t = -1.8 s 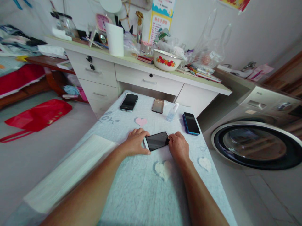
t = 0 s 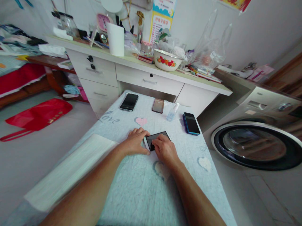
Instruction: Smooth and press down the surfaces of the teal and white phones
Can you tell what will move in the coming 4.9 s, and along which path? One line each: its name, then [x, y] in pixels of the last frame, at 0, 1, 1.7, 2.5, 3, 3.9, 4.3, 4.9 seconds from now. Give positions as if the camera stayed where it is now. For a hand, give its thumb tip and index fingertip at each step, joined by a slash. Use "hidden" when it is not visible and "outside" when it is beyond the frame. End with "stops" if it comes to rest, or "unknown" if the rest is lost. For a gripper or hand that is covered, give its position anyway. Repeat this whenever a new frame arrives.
right hand: [156, 144]/[151, 146] [152, 146]/[149, 148] [151, 145]/[148, 146] [163, 140]/[159, 141] [155, 146]/[151, 147] [165, 140]/[161, 140] [168, 139]/[164, 138] [168, 139]/[165, 138]

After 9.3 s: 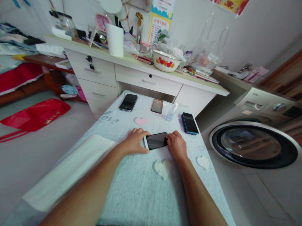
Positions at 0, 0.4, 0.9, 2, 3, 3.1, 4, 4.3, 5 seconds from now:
right hand: [169, 137]/[166, 138] [163, 139]/[160, 139] [164, 138]/[161, 138] [163, 138]/[159, 137] [164, 138]/[161, 137] [164, 137]/[161, 137] [170, 135]/[167, 135] stops

